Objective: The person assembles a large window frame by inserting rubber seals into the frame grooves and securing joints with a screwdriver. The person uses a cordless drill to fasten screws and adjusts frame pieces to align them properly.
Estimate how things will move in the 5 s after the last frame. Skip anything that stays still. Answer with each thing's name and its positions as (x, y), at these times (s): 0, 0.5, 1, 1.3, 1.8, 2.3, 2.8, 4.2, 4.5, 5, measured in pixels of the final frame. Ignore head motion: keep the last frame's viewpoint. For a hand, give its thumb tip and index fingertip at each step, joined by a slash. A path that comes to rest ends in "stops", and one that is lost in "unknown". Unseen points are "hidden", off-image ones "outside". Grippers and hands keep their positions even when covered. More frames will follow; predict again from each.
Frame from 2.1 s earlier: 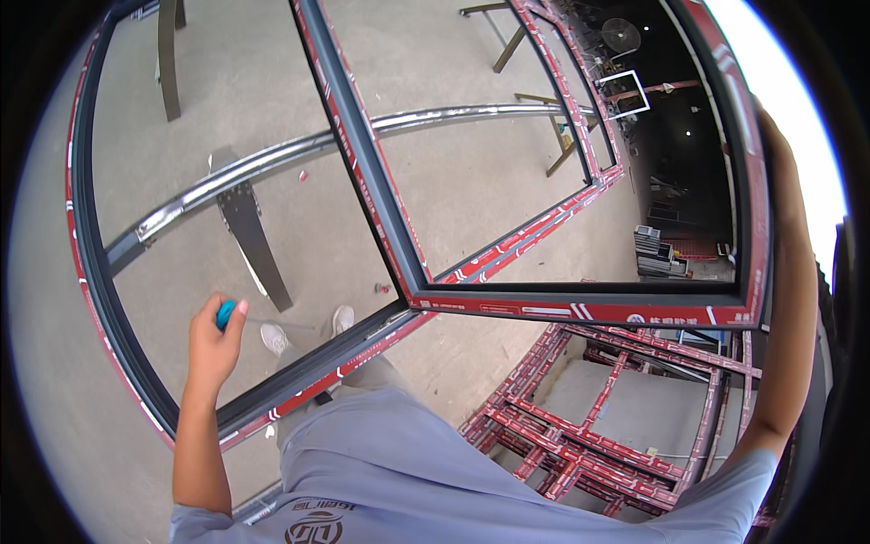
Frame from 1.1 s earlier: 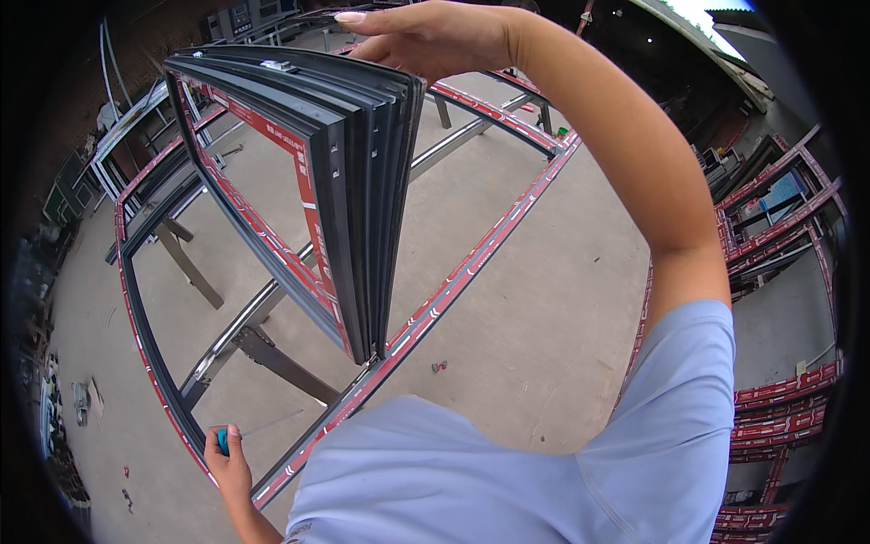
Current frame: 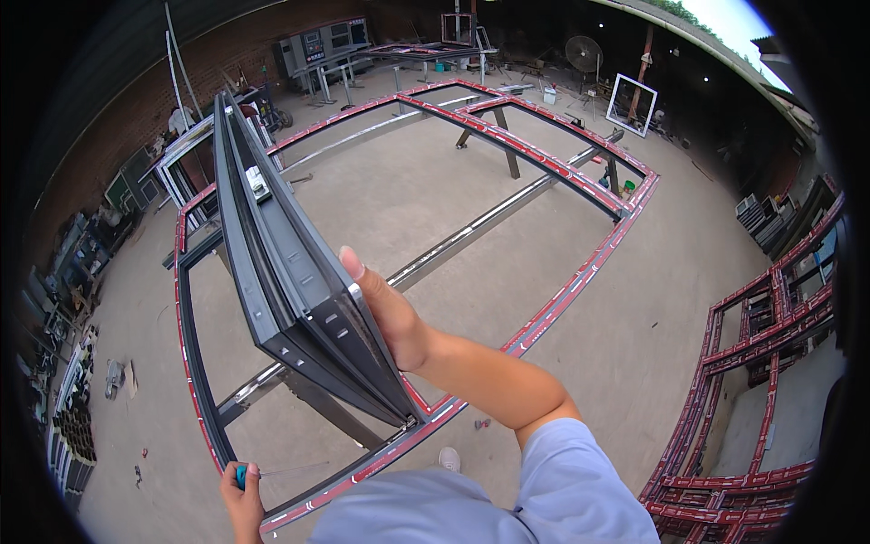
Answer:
red-taped window sash with black handle: (306, 272) (260, 346) (287, 352) (285, 346) (285, 350) (279, 348) (278, 333) stops
teal T-handle hex key: (243, 476) (162, 501) outside outside outside (191, 541) (231, 502) (438, 459) (540, 431) (597, 432)
left hand: (251, 464)/(252, 477) (147, 496)/(158, 499) outside outside (186, 542)/outside (186, 535)/(195, 542) (228, 494)/(234, 497) (302, 512)/(282, 501) (341, 511)/(325, 495) (417, 464)/(413, 447)
right hand: (346, 244)/(315, 324) (164, 440)/(201, 468) (261, 509)/(274, 496) (275, 507)/(286, 495) (273, 508)/(284, 495) (262, 500)/(280, 494) (238, 508)/(238, 500) (451, 477)/(447, 472) (526, 472)/(516, 466) (589, 470)/(580, 465)

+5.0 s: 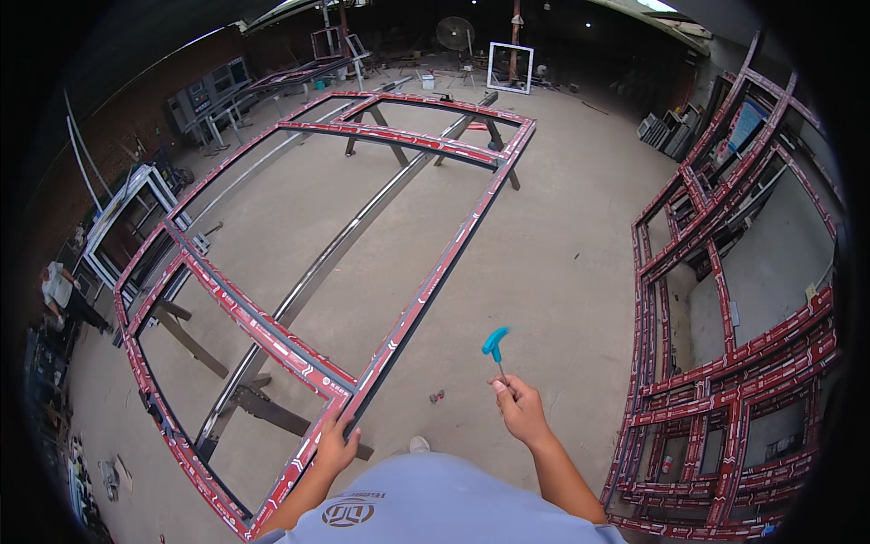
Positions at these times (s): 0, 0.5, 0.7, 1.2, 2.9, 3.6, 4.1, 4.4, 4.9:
teal T-handle hex key: (495, 345) (472, 342) (482, 319) (507, 191) (426, 84) (456, 79) (462, 73) (445, 96) (431, 85)
left hand: (359, 433)/(352, 419) (458, 350)/(461, 330) (479, 323)/(476, 321) (507, 188)/(508, 198) (431, 81)/(431, 81) (454, 79)/(451, 79) (456, 74)/(452, 76) (439, 97)/(436, 98) (427, 85)/(427, 88)
right hand: (502, 383)/(494, 383) (490, 367)/(487, 366) (497, 333)/(495, 331) (570, 256)/(569, 255) (563, 150)/(562, 152) (565, 144)/(565, 147) (587, 156)/(587, 160) (584, 155)/(585, 160) (577, 142)/(578, 146)

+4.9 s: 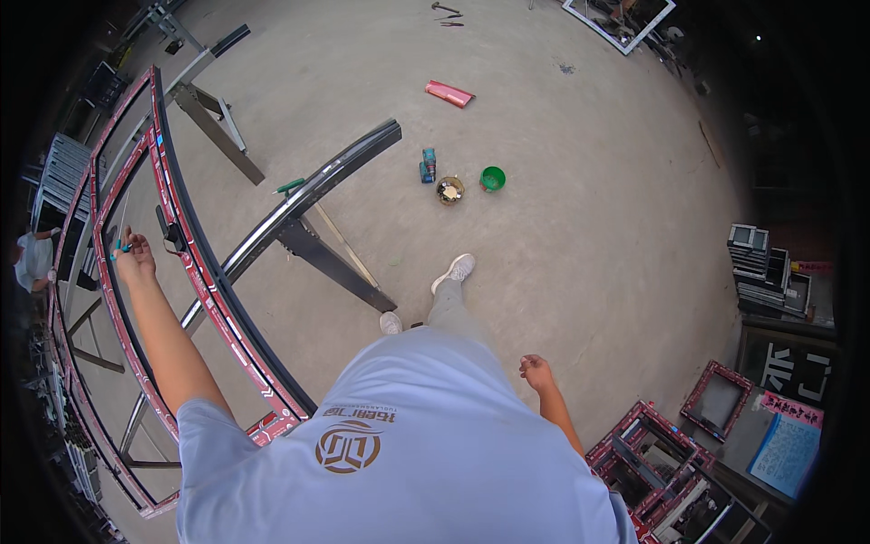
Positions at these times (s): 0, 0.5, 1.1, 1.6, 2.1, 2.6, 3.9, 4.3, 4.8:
teal T-handle hex key: (121, 248) (115, 202) (133, 180) (152, 124) (161, 97) (165, 72) (204, 18) (204, 18) hidden
left hand: (115, 253)/(128, 230) (107, 210)/(121, 190) (131, 190)/(136, 181) (152, 128)/(157, 126) (160, 98)/(163, 95) (165, 73)/(168, 72) (185, 41)/(187, 40) (372, 65)/(374, 71) (430, 115)/(436, 127)
right hand: (522, 359)/(522, 360) (557, 233)/(556, 237) (537, 247)/(537, 249) (523, 160)/(525, 165) (526, 184)/(528, 190) (517, 168)/(520, 175) (506, 196)/(512, 201) (515, 198)/(518, 204) (552, 211)/(551, 215)

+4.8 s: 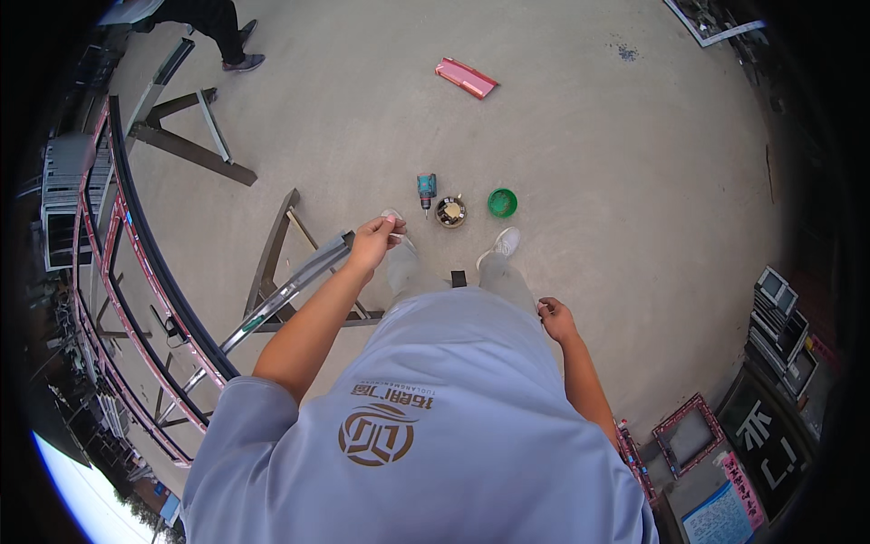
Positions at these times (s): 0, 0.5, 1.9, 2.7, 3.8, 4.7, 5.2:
small silver metal clip: hidden hidden (462, 244) (431, 250) (438, 249) (402, 208) (402, 208)
left hand: (395, 215)/(405, 225) (495, 277)/(492, 280) (454, 241)/(462, 245) (424, 240)/(433, 248) (430, 239)/(439, 243) (420, 241)/(422, 244) (429, 230)/(440, 235)
right hand: (540, 307)/(541, 304) (586, 270)/(586, 273) (457, 217)/(454, 213) (461, 223)/(461, 221) (453, 222)/(455, 220) (451, 221)/(451, 214) (440, 225)/(441, 224)

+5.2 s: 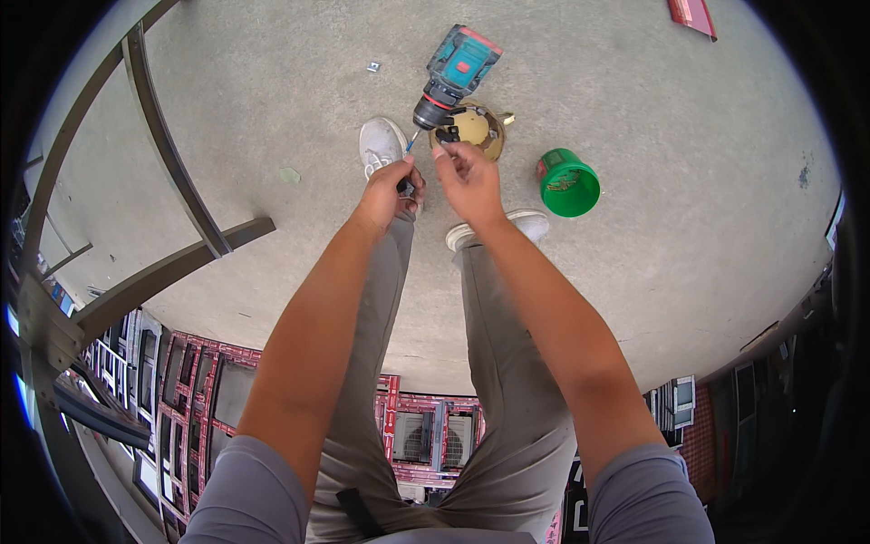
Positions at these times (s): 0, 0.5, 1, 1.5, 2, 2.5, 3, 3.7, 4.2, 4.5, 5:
green T-handle hex key: hidden hidden hidden hidden hidden hidden hidden hidden hidden (130, 499) (173, 473)
small black plastic fittings: (447, 135) (456, 137) (496, 189) (456, 279) outside outside (289, 519) (238, 499) (209, 484) (189, 473) (186, 464)
small silver metal clip: (372, 67) (372, 67) (363, 104) (378, 277) outside hidden hidden hidden hidden hidden hidden
left hand: (402, 154)/(419, 177) (371, 86)/(354, 87) (365, 111)/(363, 114) (439, 287)/(435, 305) outside/(493, 532) outside (281, 515)/(281, 514) (247, 477)/(248, 474) (194, 473)/(197, 473) (171, 465)/(176, 461) (172, 457)/(175, 456)
right hand: (433, 159)/(436, 152) (464, 132)/(467, 127) (488, 192)/(494, 188) (454, 289)/(456, 286) outside outside (250, 519)/(244, 516) unknown

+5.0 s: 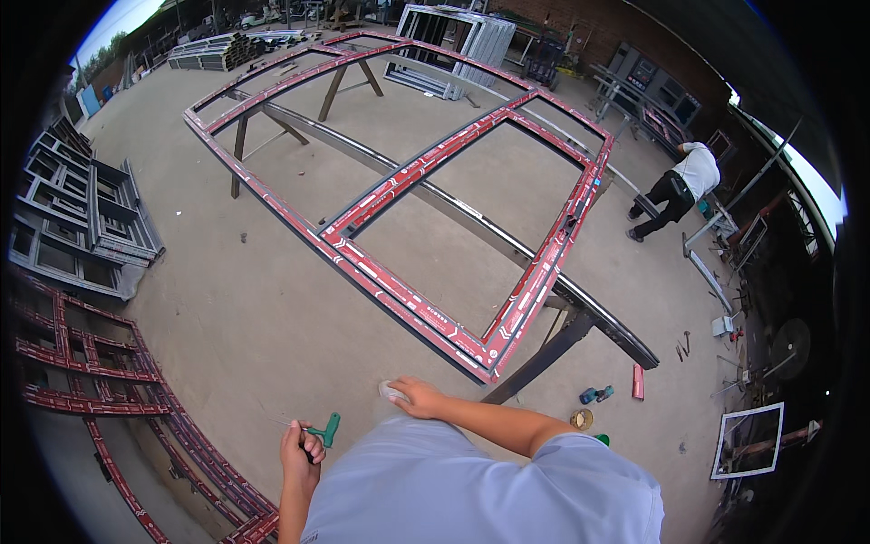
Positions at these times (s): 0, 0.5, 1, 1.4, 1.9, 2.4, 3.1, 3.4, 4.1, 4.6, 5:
red-taped window sash with black handle: (258, 84) (258, 84) (258, 84) (258, 84) (258, 84) (258, 84) (258, 84) (248, 95) (277, 102) (285, 109) (284, 104)
green T-handle hex key: (325, 431) (238, 374) (200, 307) (142, 286) (136, 234) (129, 202) (121, 160) (124, 150) (147, 113) (181, 83) (204, 68)
small black plastic fittings: (307, 452) (232, 387) (185, 332) (136, 311) hidden hidden hidden hidden hidden hidden hidden
left hand: (291, 419)/(307, 426) (213, 372)/(226, 378) (186, 308)/(195, 314) (138, 292)/(144, 296) (131, 249)/(136, 250) (125, 222)/(130, 222) (121, 160)/(122, 167) (121, 152)/(122, 157) (149, 109)/(148, 116) (182, 79)/(180, 84) (206, 66)/(205, 71)

